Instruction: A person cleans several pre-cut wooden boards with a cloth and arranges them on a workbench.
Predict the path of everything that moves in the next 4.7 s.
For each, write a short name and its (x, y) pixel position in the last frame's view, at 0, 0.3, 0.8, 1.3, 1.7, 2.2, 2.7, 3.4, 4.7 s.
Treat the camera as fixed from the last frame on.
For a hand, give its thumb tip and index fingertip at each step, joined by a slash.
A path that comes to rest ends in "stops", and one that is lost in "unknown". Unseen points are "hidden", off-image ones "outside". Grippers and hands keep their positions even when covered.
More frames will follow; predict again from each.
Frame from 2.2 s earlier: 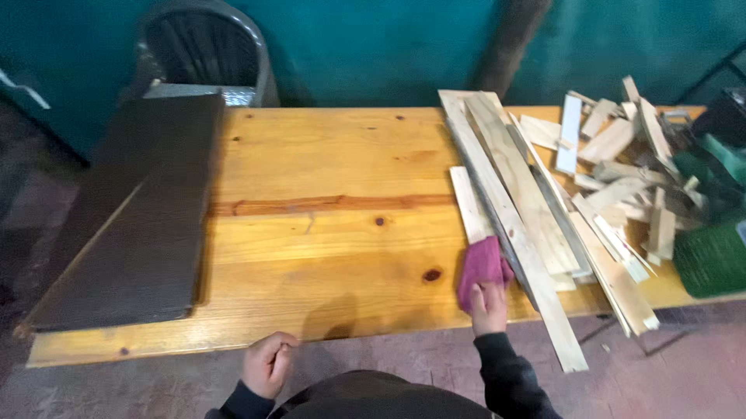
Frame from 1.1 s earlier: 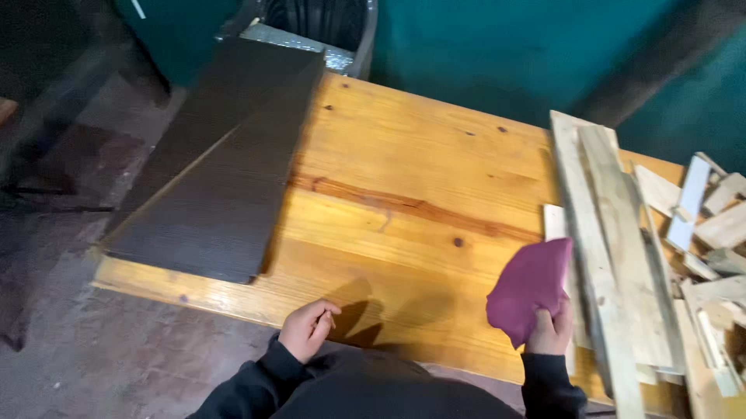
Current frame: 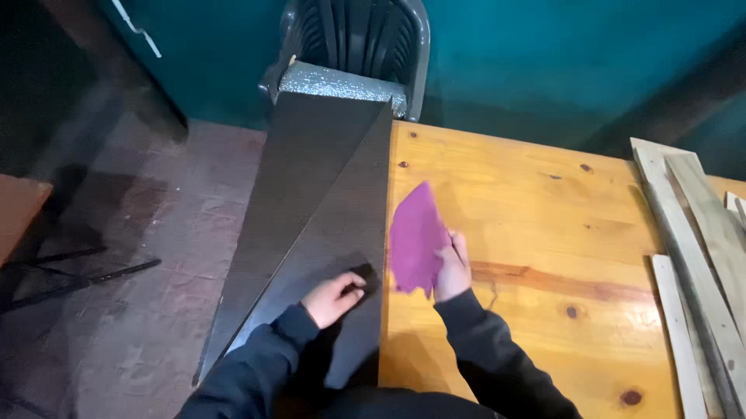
pink cloth: (417, 239) (361, 179) (373, 154) (388, 121) (387, 121) (378, 133) (387, 113) (369, 154) (370, 169)
left hand: (361, 293)/(362, 283) (336, 229)/(338, 217) (351, 187)/(346, 164) (363, 199)/(357, 177) (362, 198)/(357, 177) (360, 198)/(355, 175) (357, 190)/(348, 171) (350, 184)/(345, 170) (353, 187)/(348, 177)
right hand: (439, 249)/(444, 239) (366, 209)/(371, 184) (351, 181)/(359, 154) (360, 132)/(379, 113) (361, 133)/(377, 113) (352, 152)/(367, 127) (359, 126)/(378, 106) (366, 159)/(360, 141) (354, 193)/(347, 165)

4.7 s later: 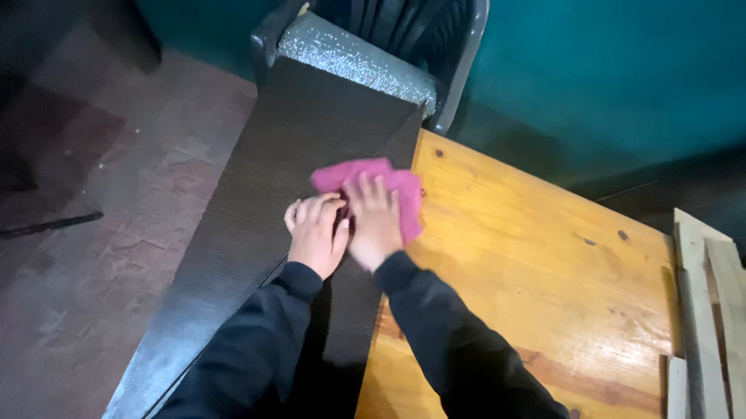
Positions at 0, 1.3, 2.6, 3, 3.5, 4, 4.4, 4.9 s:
pink cloth: (375, 196) (338, 248) (341, 332) (316, 321) (324, 294) (342, 286) (330, 318) (298, 350)
left hand: (348, 221)/(345, 204) (304, 287)/(302, 263) (252, 373)/(258, 352) (239, 384)/(248, 367) (250, 392)/(252, 375) (266, 400)/(261, 373) (247, 405)/(245, 398) (197, 411)/(225, 405)
right hand: (348, 224)/(346, 184) (309, 296)/(304, 255) (305, 366)/(307, 315) (266, 342)/(273, 295) (271, 319)/(280, 271) (300, 310)/(302, 265) (305, 370)/(286, 323) (249, 412)/(239, 361)

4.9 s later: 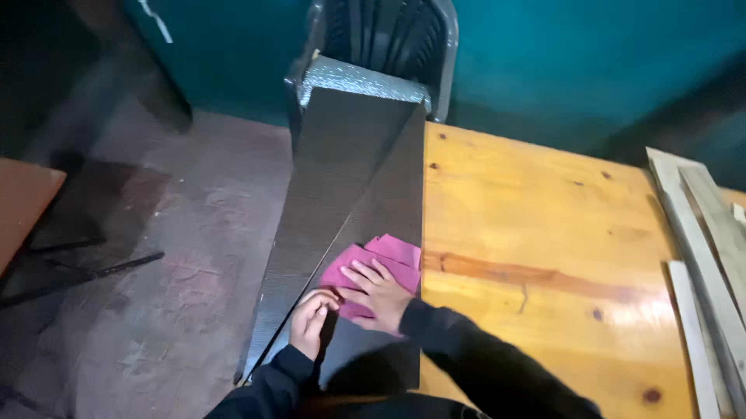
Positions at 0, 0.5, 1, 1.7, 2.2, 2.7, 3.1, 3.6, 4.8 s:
pink cloth: (375, 275) (369, 288) (378, 279) (359, 305) (350, 307) (347, 317) (365, 307) (342, 315) (373, 317)
left hand: (324, 305)/(336, 312) (327, 304)/(337, 307) (313, 337)/(319, 341) (301, 345)/(308, 346) (289, 358)/(298, 360) (285, 374)/(293, 376) (249, 356)/(260, 357) (242, 357)/(253, 359) (259, 368)/(269, 368)
right hand: (350, 321)/(336, 289) (333, 321)/(334, 285) (340, 292)/(351, 256) (335, 340)/(321, 300) (325, 345)/(307, 311) (324, 355)/(305, 320) (331, 336)/(323, 306) (316, 349)/(301, 343) (335, 354)/(332, 322)

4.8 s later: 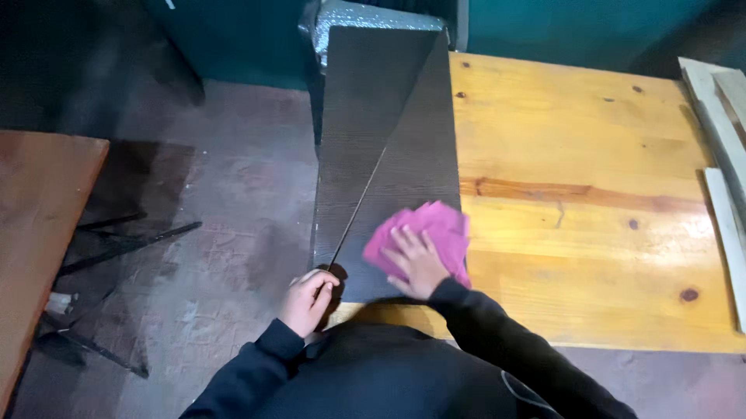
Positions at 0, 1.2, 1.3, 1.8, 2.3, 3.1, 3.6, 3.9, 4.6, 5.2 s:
pink cloth: (420, 242) (434, 280) (442, 283) (541, 292) (662, 288) (724, 308) outside stops
left hand: (328, 285)/(337, 285) (417, 277)/(409, 262) (423, 270)/(422, 263) (523, 281)/(517, 270) (655, 280)/(635, 270) (655, 286)/(649, 279) (603, 277)/(598, 272) (526, 265)/(530, 259) (400, 277)/(407, 271) (395, 274)/(403, 268)
right hand: (388, 278)/(382, 250) (448, 256)/(435, 254) (443, 274)/(444, 255) (552, 278)/(547, 272) (678, 296)/(666, 273) (728, 314)/(740, 299) (735, 297)/outside (624, 280)/(624, 272) (463, 264)/(464, 251) (461, 257)/(459, 254)

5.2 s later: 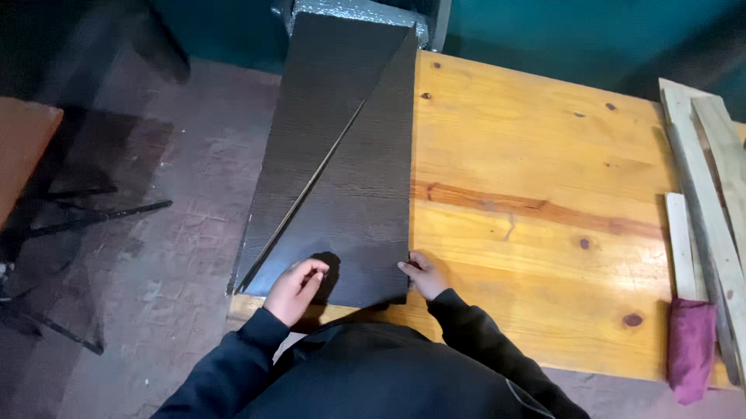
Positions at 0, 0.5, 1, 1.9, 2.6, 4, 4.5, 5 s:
pink cloth: (691, 348) (691, 348) (691, 348) (691, 348) (691, 348) (674, 340) (724, 350) (631, 339)
dark triangular board: (354, 209) (377, 227) (399, 227) (549, 272) (599, 277) (616, 278) stops
left hand: (319, 275)/(328, 269) (313, 279)/(310, 255) (330, 286)/(322, 261) (480, 293)/(472, 277) (551, 311)/(536, 294) (578, 301)/(580, 290) (610, 318)/(619, 313) (623, 329)/(607, 305)
right hand: (401, 262)/(402, 258) (420, 250)/(424, 263) (447, 268)/(439, 277) (591, 320)/(577, 336) (645, 306)/(640, 324) (681, 347)/(693, 344) (744, 353)/(731, 329) (649, 353)/(623, 321)

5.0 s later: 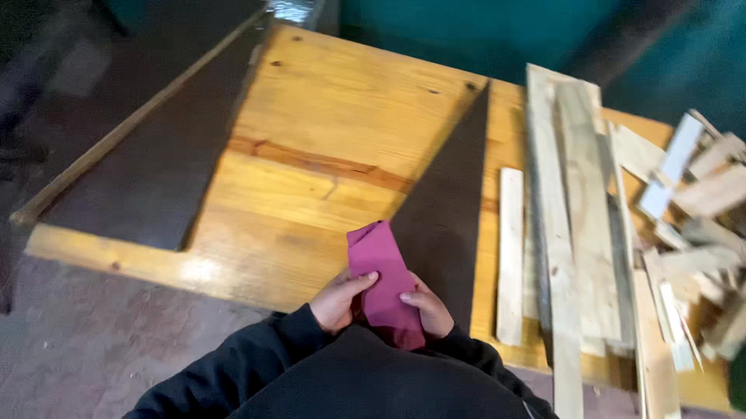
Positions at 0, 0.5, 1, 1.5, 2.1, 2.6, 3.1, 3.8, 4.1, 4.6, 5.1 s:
pink cloth: (385, 284) (308, 270) (190, 221) (171, 192) (215, 199) (192, 141) (153, 62) (243, 54) (226, 62) (228, 54) (257, 47)
dark triangular board: (134, 64) (134, 64) (134, 64) (140, 59) (126, 59) (166, 91) (176, 89) (203, 93) stops
left hand: (377, 273)/(380, 254) (285, 255)/(298, 240) (153, 204)/(171, 199) (129, 153)/(109, 115) (118, 175)/(111, 145) (117, 218)/(118, 190) (148, 123)/(154, 89) (204, 79)/(206, 51) (196, 68)/(197, 41) (201, 70)/(200, 45) (203, 72)/(202, 54)
right hand: (394, 298)/(387, 269) (319, 287)/(323, 248) (219, 240)/(228, 215) (171, 200)/(198, 188) (233, 199)/(244, 190) (199, 141)/(217, 127) (171, 92)/(149, 70) (231, 73)/(234, 50) (214, 88)/(207, 60) (210, 70)/(210, 42) (234, 60)/(244, 40)

